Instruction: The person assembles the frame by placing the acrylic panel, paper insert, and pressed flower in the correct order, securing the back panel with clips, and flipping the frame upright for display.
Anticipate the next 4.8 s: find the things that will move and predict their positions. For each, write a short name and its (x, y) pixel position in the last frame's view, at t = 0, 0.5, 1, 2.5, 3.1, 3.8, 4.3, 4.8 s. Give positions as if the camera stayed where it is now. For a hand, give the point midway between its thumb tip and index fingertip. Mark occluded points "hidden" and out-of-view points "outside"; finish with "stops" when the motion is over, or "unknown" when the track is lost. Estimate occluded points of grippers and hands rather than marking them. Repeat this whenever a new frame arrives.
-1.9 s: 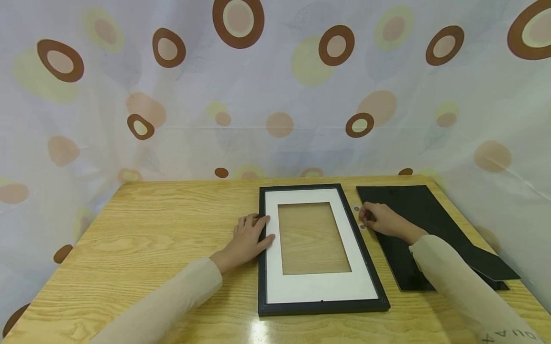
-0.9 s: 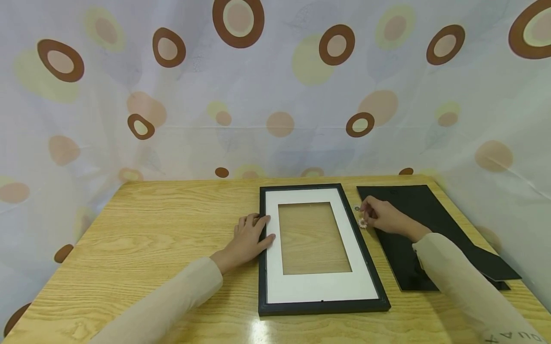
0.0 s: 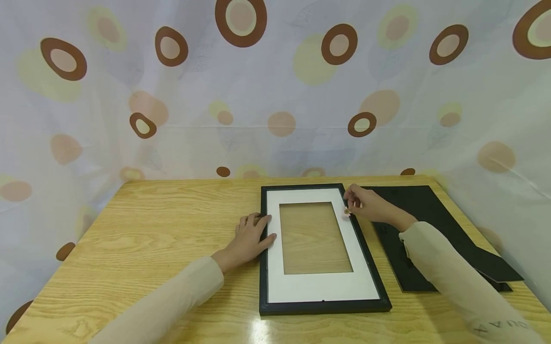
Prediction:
small pink pressed flower: (346, 215) (319, 216) (297, 219) (295, 223) stops
right hand: (350, 202) (323, 205) (301, 208) (316, 203) (346, 199) (359, 200) stops

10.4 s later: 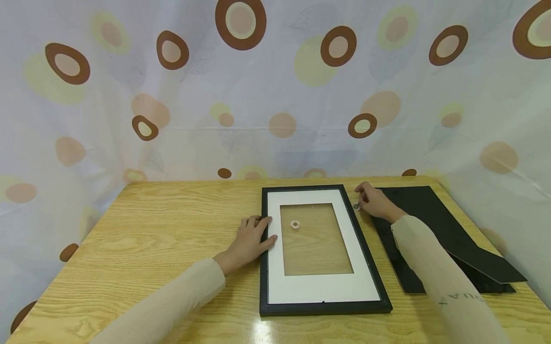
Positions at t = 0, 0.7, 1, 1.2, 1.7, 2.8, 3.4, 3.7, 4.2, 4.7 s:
small white pressed flower with dark center: (356, 206) (357, 202) (353, 205) (348, 208) (331, 216) (317, 225) stops
right hand: (360, 195) (362, 192) (357, 194) (352, 196) (334, 203) (320, 211) (339, 204) (357, 204) (399, 208) (427, 217)

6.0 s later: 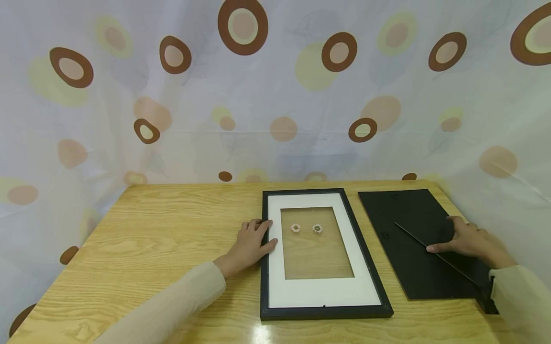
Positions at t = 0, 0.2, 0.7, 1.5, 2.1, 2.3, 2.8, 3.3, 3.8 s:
black back panel with stand: (422, 238) (422, 238) (420, 235) (419, 234) (419, 232) (419, 232) (419, 229) (422, 219) (401, 216)
right hand: (440, 228) (440, 228) (439, 224) (442, 222) (444, 218) (446, 217) (448, 217) (449, 209) (427, 205)

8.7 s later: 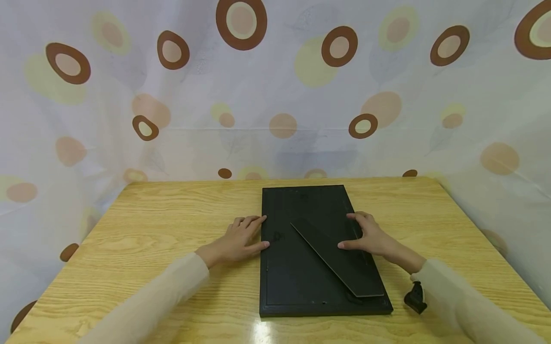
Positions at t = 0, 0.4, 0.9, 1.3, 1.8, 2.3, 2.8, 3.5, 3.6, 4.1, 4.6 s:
left hand: (274, 227) (272, 234) (273, 239) (274, 239) (275, 240) (275, 239) (278, 240) (280, 241) (280, 241) (277, 234) (278, 233)

